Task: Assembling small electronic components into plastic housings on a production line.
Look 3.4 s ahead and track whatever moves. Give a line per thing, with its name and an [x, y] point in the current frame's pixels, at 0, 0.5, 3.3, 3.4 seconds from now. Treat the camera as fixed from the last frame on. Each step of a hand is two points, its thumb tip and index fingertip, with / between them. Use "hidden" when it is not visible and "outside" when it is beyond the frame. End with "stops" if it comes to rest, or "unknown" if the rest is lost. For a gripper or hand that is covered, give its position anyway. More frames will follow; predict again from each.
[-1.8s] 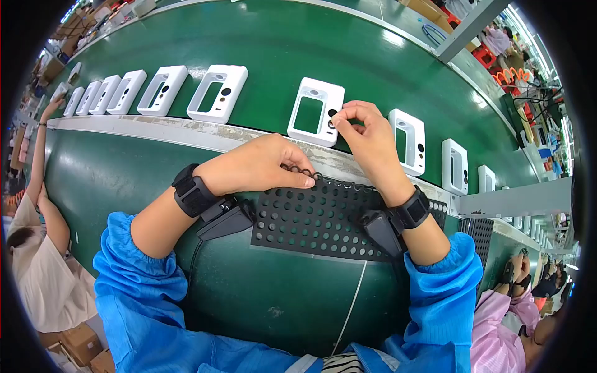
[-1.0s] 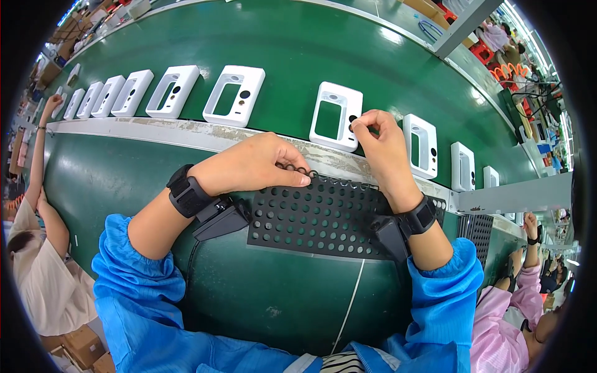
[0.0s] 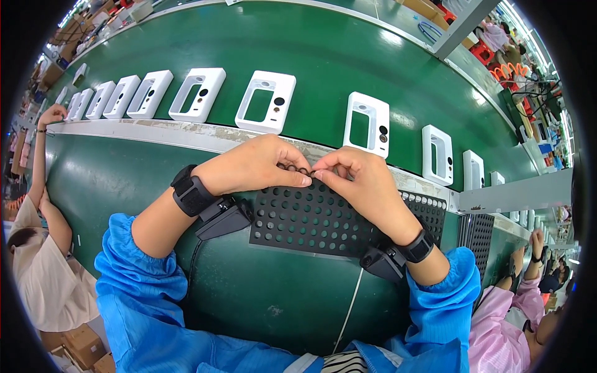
black perforated foam sheet: [326, 217] [329, 218] [342, 219] [342, 218]
small black foam ring: [303, 172] [307, 170] [344, 151] [342, 142]
left hand: [309, 184]/[304, 182] [304, 189]/[309, 174] [295, 182]/[292, 178] [295, 182]/[293, 177]
right hand: [318, 176]/[319, 169] [321, 175]/[324, 169] [341, 148]/[342, 144] [341, 141]/[343, 137]

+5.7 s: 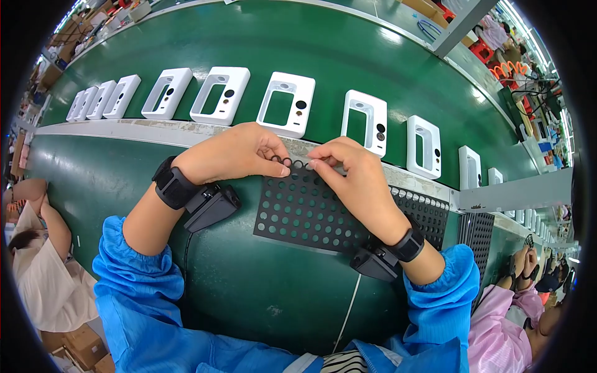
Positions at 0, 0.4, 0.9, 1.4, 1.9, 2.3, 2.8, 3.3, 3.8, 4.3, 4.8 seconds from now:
small black foam ring: [309, 166] [309, 166] [309, 166] [308, 166] [309, 165] [310, 162] [308, 120] [325, 124] [339, 127] [425, 154] [425, 154]
right hand: [313, 163]/[314, 155] [312, 166]/[312, 161] [312, 167]/[314, 161] [311, 168]/[313, 162] [312, 168]/[314, 164] [315, 159]/[318, 155] [317, 116]/[321, 116] [334, 120]/[336, 119] [354, 126]/[353, 122] [318, 156]/[311, 149] [298, 166]/[296, 160]

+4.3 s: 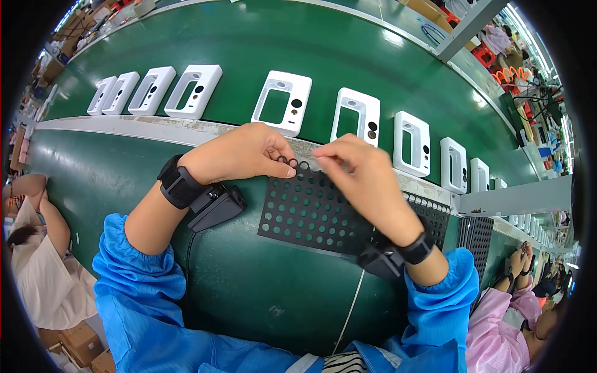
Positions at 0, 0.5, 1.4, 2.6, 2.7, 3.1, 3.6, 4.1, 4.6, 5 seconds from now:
small black foam ring: [304, 165] [304, 165] [305, 164] [305, 164] [306, 164] [306, 163] [321, 121] [323, 118] [341, 123] [354, 126]
right hand: [329, 156]/[322, 149] [308, 165]/[306, 158] [307, 166]/[307, 159] [307, 166]/[306, 160] [307, 166]/[306, 160] [309, 162]/[310, 158] [321, 119]/[324, 118] [326, 113]/[330, 114] [344, 118]/[347, 120] [355, 124]/[358, 123]

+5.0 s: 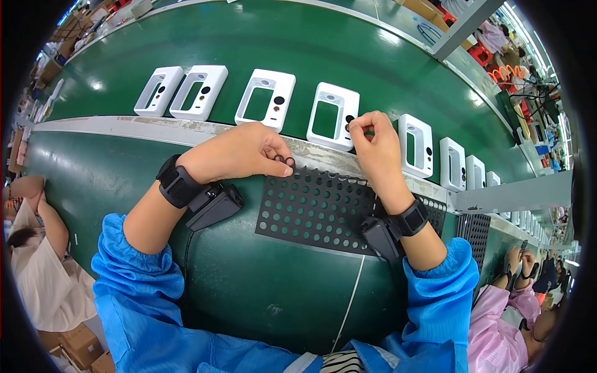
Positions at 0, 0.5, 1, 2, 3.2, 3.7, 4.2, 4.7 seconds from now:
small black foam ring: [350, 127] [389, 140] [434, 160] stops
small black foam ring: [289, 162] [289, 162] [289, 162] [290, 162] [317, 125] [318, 117] [334, 122] [354, 127]
right hand: [351, 124]/[354, 123] [348, 129]/[347, 118] [295, 161]/[294, 153] [295, 158]/[298, 155] [320, 124]/[322, 121] [324, 114]/[327, 112] [338, 118]/[342, 117] [346, 129]/[347, 120]

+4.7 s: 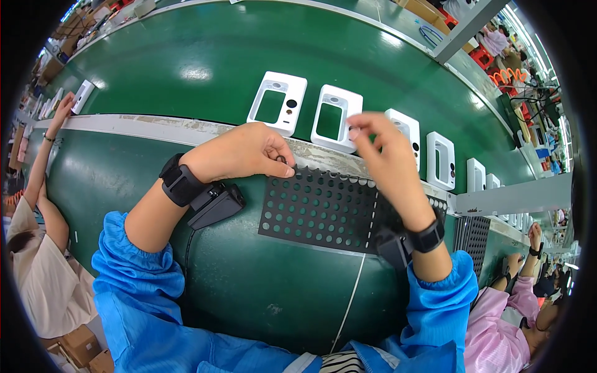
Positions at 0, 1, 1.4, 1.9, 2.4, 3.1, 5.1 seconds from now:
black perforated foam sheet: [334, 211] [347, 218] [346, 223] [294, 213] [292, 217] [279, 201] [280, 211]
small black foam ring: [358, 130] [403, 145] stops
small black foam ring: [281, 160] [302, 168] [297, 171] [387, 168] [398, 196] [361, 238] [360, 267]
left hand: [290, 174]/[288, 171] [301, 182]/[318, 143] [297, 186]/[313, 163] [200, 180]/[209, 162] [346, 225]/[363, 176] [357, 192]/[386, 156] [365, 217]/[373, 195]
right hand: [350, 133]/[351, 123] [309, 168]/[309, 161] [309, 169]/[311, 160] [394, 166]/[386, 168] [399, 195]/[396, 197] [370, 239]/[370, 235] [369, 269]/[368, 268]

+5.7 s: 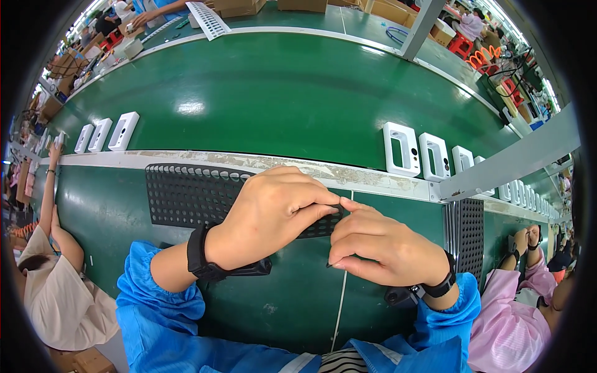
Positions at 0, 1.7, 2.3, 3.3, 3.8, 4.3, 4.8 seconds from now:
black perforated foam sheet: [238, 200] [218, 197] [220, 196] [253, 225] [255, 232] [254, 227] [255, 226]
left hand: [326, 210]/[330, 201] [320, 226]/[336, 212] [321, 224]/[336, 211] [318, 226]/[318, 204] [319, 227]/[320, 214] [326, 227]/[326, 214] [320, 221]/[315, 202]

